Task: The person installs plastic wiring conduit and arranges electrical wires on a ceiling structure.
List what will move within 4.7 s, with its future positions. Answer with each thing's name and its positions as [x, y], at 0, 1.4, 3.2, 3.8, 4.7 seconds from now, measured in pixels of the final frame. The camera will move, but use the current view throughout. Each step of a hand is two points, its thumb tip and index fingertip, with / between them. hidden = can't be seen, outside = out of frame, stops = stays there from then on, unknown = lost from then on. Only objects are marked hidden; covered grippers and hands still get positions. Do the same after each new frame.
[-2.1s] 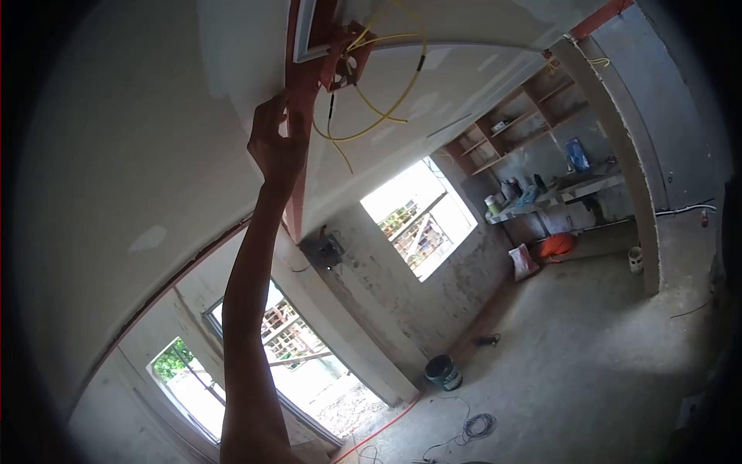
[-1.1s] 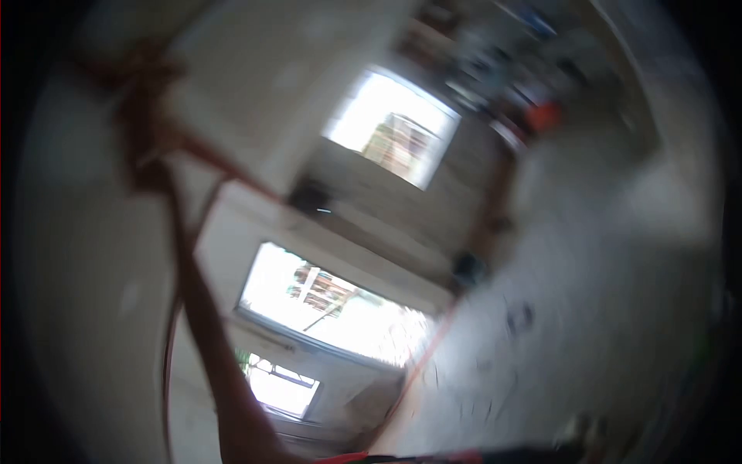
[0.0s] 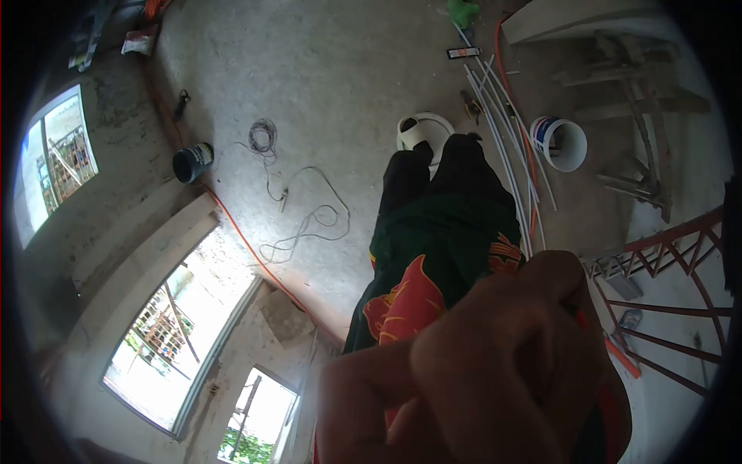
left hand: [172, 204]/[159, 198] [419, 230]/[415, 226] unknown
right hand: outside [542, 293]/[536, 289] unknown

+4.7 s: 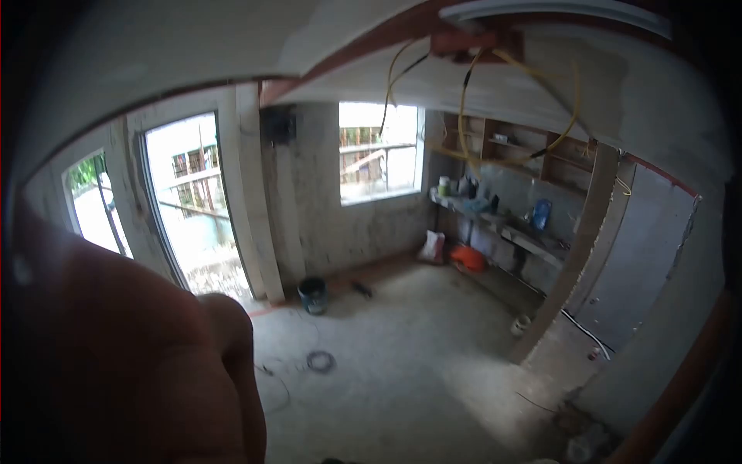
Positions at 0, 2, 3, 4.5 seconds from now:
short white plastic conduit channel: [551, 8] [551, 8] [571, 8] outside

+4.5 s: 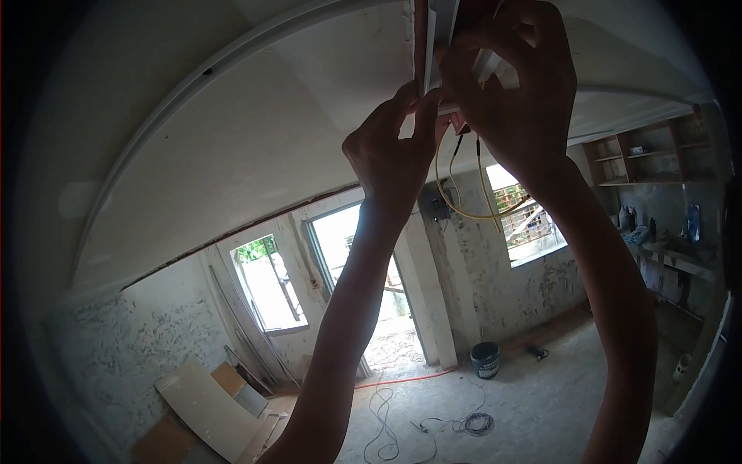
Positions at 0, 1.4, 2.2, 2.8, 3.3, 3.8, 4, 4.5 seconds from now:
short white plastic conduit channel: [439, 35] [440, 66] [431, 82] [425, 85] [426, 85] [430, 84] [428, 83] [435, 76]
left hand: [425, 103]/[418, 83] [427, 135]/[424, 125] [425, 127]/[417, 115] [424, 127]/[418, 117] [423, 126]/[417, 115] [431, 130]/[420, 115] [426, 133]/[417, 118] [425, 128]/[418, 117]

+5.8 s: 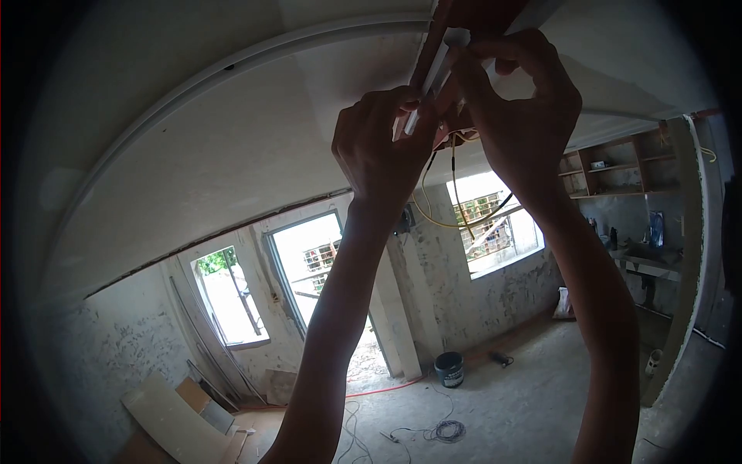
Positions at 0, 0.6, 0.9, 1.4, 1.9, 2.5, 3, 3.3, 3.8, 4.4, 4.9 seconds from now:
short white plastic conduit channel: [438, 70] [435, 94] [423, 130] [420, 139] [423, 134] [431, 86] [434, 78] [434, 74] [432, 79] stops
left hand: [425, 103]/[416, 99] [413, 113]/[406, 102] [407, 141]/[401, 129] [411, 145]/[401, 139] [415, 143]/[403, 137] [421, 118]/[413, 117] [420, 117]/[409, 124] [421, 115]/[410, 120] [422, 117]/[407, 113] stops
right hand: [460, 64]/[468, 54] [466, 68]/[477, 65] [459, 86]/[466, 88] [458, 95]/[465, 98] [460, 88]/[465, 92] [461, 84]/[469, 91] [466, 56]/[475, 65] [462, 54]/[473, 55] stops

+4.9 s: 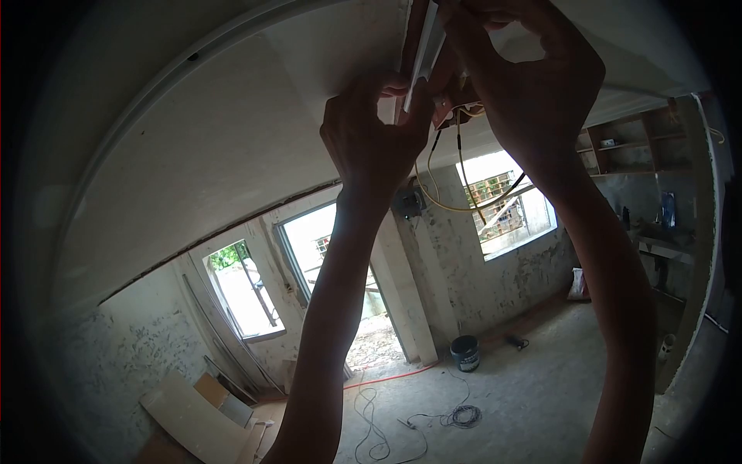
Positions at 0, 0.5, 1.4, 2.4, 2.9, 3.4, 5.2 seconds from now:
left hand: [421, 91]/[404, 85] [469, 131]/[428, 43] [472, 136]/[414, 46] [460, 151]/[401, 70] [459, 150]/[404, 68] [460, 150]/[398, 74] outside/[424, 463]
right hand: [459, 10]/[471, 9] [456, 4]/[472, 9] [435, 16]/[452, 21] [417, 37]/[436, 49] [417, 36]/[439, 44] [425, 6]/[446, 12] outside

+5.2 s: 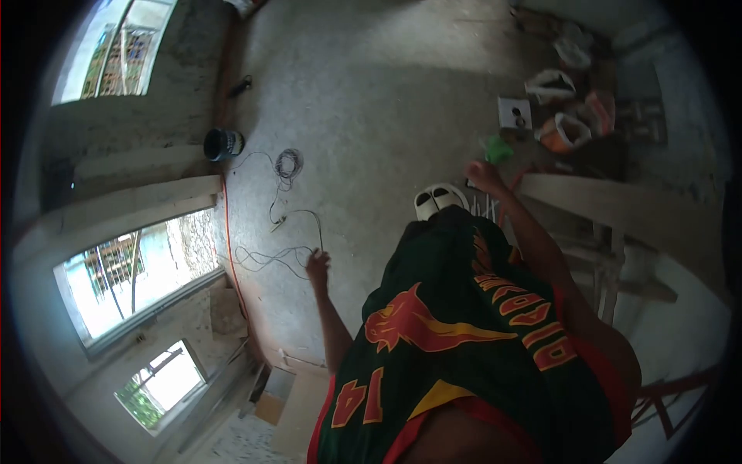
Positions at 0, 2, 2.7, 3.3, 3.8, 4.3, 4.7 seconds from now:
left hand: [325, 258]/[323, 250] [393, 302]/[393, 299] [390, 327]/[387, 325] [379, 283]/[379, 280] [400, 280]/[399, 278] [424, 241]/[425, 240] [429, 230]/[429, 229]
right hand: [466, 175]/[470, 172] [488, 284]/[493, 279] [461, 326]/[466, 321] [427, 321]/[432, 318] [430, 325]/[431, 323] [443, 303]/[443, 305] [439, 289]/[440, 290]

